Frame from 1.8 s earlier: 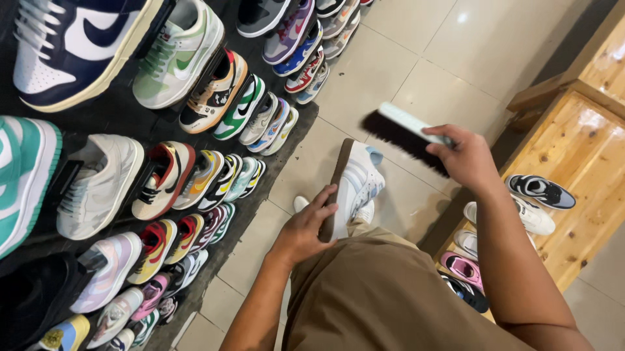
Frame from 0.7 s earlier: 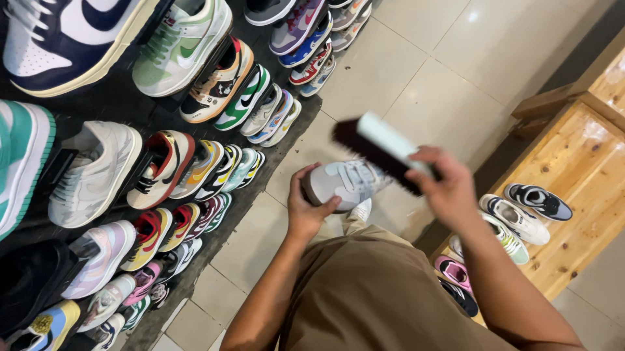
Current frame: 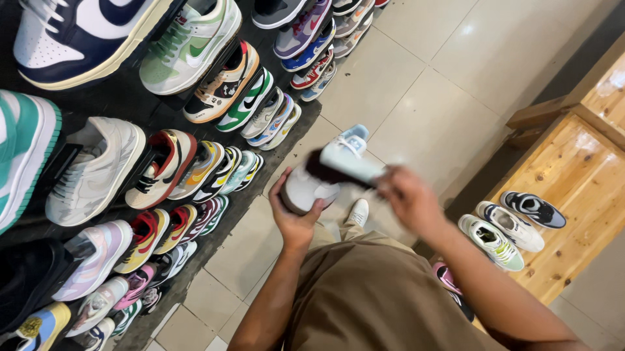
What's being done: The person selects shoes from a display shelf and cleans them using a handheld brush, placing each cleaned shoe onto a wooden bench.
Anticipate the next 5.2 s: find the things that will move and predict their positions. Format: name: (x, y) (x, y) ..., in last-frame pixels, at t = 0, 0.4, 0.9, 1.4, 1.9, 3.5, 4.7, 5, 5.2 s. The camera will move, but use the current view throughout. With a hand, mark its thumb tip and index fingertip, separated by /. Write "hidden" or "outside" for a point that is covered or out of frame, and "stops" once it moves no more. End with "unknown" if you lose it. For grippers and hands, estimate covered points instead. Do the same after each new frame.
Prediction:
hand brush with pale blue handle and dark bristles: (344, 169) (428, 143) (437, 138) (405, 165) (402, 178) (414, 170) hidden hidden hidden
white sneaker with light blue stripes and gum sole: (327, 174) (319, 171) (319, 164) (327, 182) (323, 183) (410, 153) (532, 191) stops
left hand: (327, 204)/(287, 182) (295, 195)/(274, 190) (268, 193)/(272, 187) (262, 212)/(264, 168) (261, 158)/(283, 148) (425, 108)/(438, 123) unknown
right hand: (381, 192)/(380, 190) (437, 168)/(445, 156) (447, 166)/(451, 155) (424, 182)/(421, 165) (414, 189)/(401, 184) (424, 167)/(412, 166) (508, 195)/(531, 203) (512, 188)/(525, 183) (525, 188)/(531, 190)

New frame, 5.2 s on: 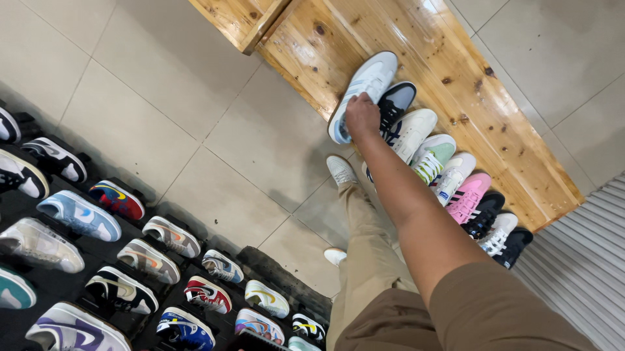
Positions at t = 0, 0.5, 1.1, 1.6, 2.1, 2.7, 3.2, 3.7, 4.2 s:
right hand: (353, 106)/(356, 98) (355, 117)/(355, 92) outside outside outside outside outside outside outside

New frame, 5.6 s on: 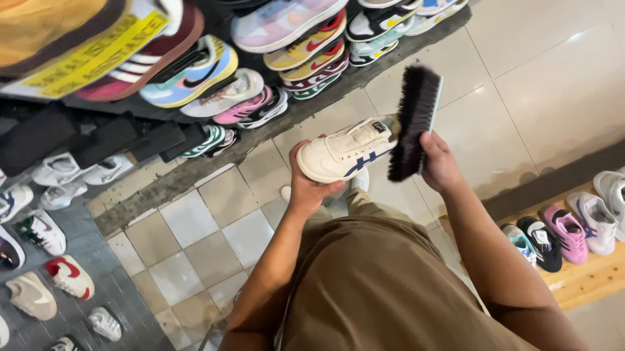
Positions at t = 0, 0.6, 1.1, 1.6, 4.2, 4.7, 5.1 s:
hand brush with pale blue handle and dark bristles: (415, 122) (414, 121) (426, 103) (441, 89) hidden hidden hidden
cream sneaker with navy stripes: (350, 150) (379, 144) (400, 146) (385, 144) hidden hidden (331, 29)
left hand: (352, 191)/(312, 146) (365, 182)/(343, 128) (356, 191)/(389, 174) (371, 193)/(339, 149) unknown
right hand: (423, 135)/(410, 133) (439, 147)/(441, 127) (451, 128)/(452, 107) (458, 112)/(460, 89) unknown

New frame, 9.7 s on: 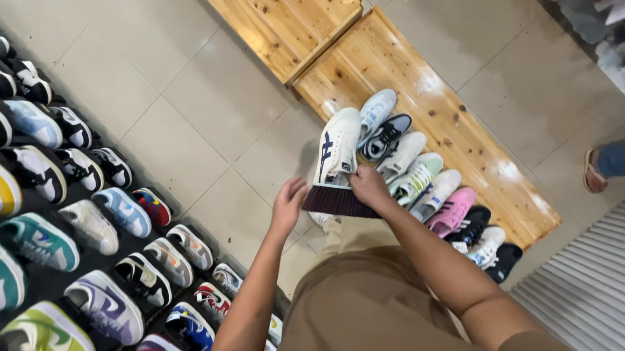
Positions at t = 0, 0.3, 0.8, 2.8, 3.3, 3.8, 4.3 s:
hand brush with pale blue handle and dark bristles: (340, 200) (333, 147) (266, 118) hidden outside outside outside
cream sneaker with navy stripes: (337, 151) (351, 88) (252, 69) hidden hidden hidden hidden
left hand: (306, 196)/(301, 182) (276, 263)/(271, 259) (298, 248)/(292, 243) outside outside outside outside
right hand: (349, 179)/(357, 188) (346, 132)/(349, 139) (275, 101)/(280, 100) unknown

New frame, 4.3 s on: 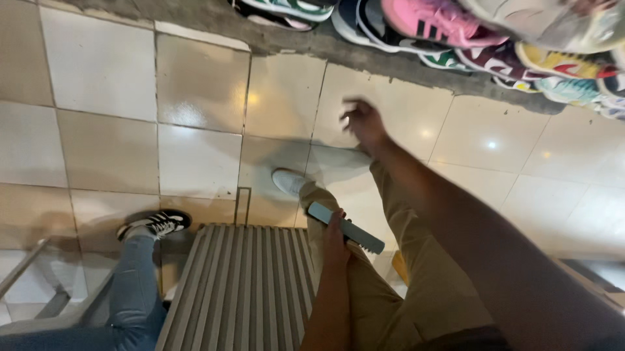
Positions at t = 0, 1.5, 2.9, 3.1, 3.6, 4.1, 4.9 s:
hand brush with pale blue handle and dark bristles: (345, 228) (296, 231) outside outside outside outside outside
green and white sneaker with green laces: (290, 8) (413, 181) outside outside outside outside outside
left hand: (342, 215)/(340, 217) (318, 228)/(301, 206) outside outside outside outside outside
right hand: (348, 118)/(342, 103) (452, 187)/(449, 174) outside outside outside outside outside

